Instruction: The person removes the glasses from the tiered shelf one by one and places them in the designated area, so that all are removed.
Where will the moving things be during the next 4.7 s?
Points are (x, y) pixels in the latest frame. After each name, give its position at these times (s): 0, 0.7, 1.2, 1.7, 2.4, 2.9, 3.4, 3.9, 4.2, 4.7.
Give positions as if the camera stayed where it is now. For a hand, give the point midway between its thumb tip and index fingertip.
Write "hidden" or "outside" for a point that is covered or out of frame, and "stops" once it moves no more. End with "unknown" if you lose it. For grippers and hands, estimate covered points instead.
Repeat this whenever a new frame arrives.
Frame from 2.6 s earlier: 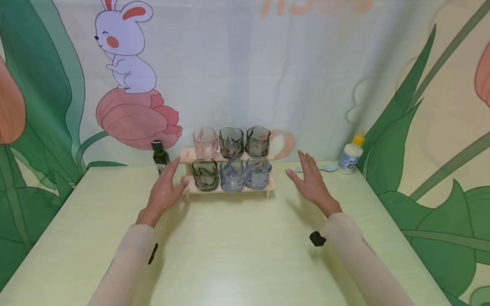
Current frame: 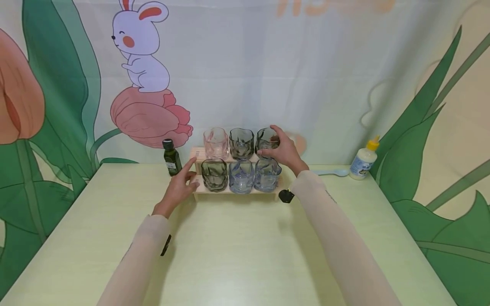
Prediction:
smoky gray glass: (267, 143) (271, 143) (286, 147) (299, 153) (312, 177) (311, 190) (307, 199) stops
right hand: (263, 139) (268, 138) (282, 141) (293, 148) (304, 170) (303, 182) (299, 191) (296, 194) stops

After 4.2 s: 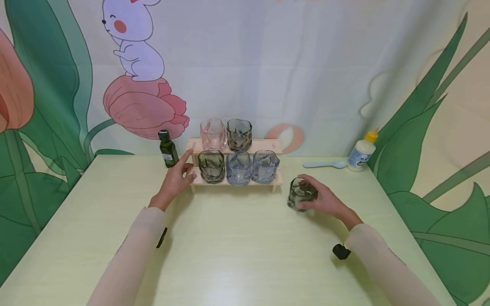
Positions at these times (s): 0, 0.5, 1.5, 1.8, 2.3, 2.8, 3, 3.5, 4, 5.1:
right hand: (294, 187) (294, 188) (294, 155) (282, 143) (265, 130) (246, 127) (241, 129) (234, 130) stops

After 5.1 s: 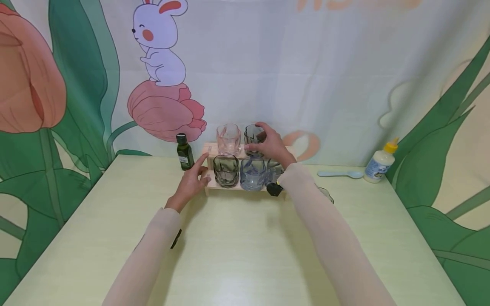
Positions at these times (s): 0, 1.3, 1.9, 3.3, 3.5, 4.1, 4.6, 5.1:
smoky gray glass: (256, 139) (279, 134) (296, 137) (338, 172) (341, 177) (342, 190) (342, 199) (340, 203)
right hand: (250, 136) (273, 130) (290, 133) (331, 164) (333, 169) (335, 181) (333, 189) (331, 194)

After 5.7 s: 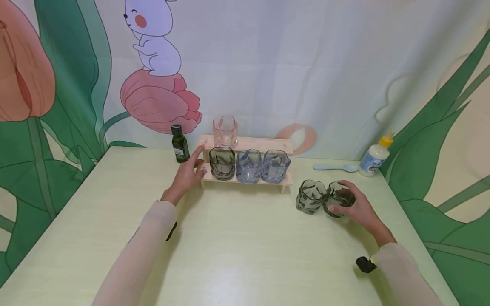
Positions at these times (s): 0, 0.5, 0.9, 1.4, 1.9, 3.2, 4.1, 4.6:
right hand: (327, 190) (331, 185) (329, 163) (294, 138) (260, 129) (223, 129) stops

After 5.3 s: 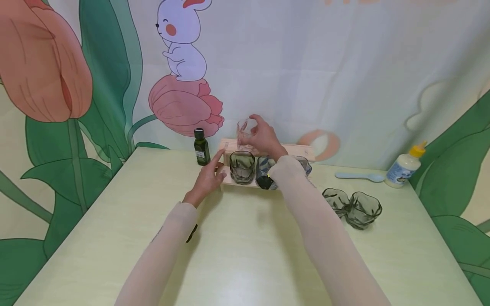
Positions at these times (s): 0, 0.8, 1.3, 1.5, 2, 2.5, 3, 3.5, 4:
pink glass: (247, 134) (272, 130) (293, 133) (302, 135) (324, 143) (342, 149) (360, 160) (378, 171) (391, 183)
right hand: (244, 131) (267, 125) (287, 128) (295, 130) (317, 136) (332, 142) (350, 152) (367, 160) (380, 171)

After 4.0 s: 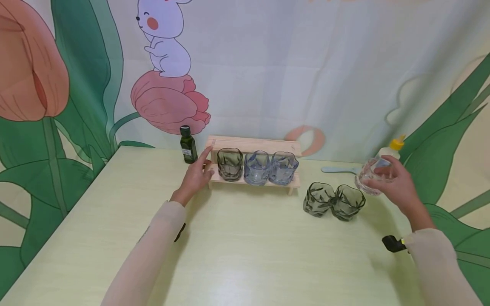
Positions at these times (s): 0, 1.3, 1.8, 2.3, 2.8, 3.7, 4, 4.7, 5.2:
pink glass: (373, 176) (376, 201) stops
right hand: (363, 165) (362, 189) (360, 191) (359, 191) (363, 187) (349, 162) (325, 157) (290, 161) (284, 161)

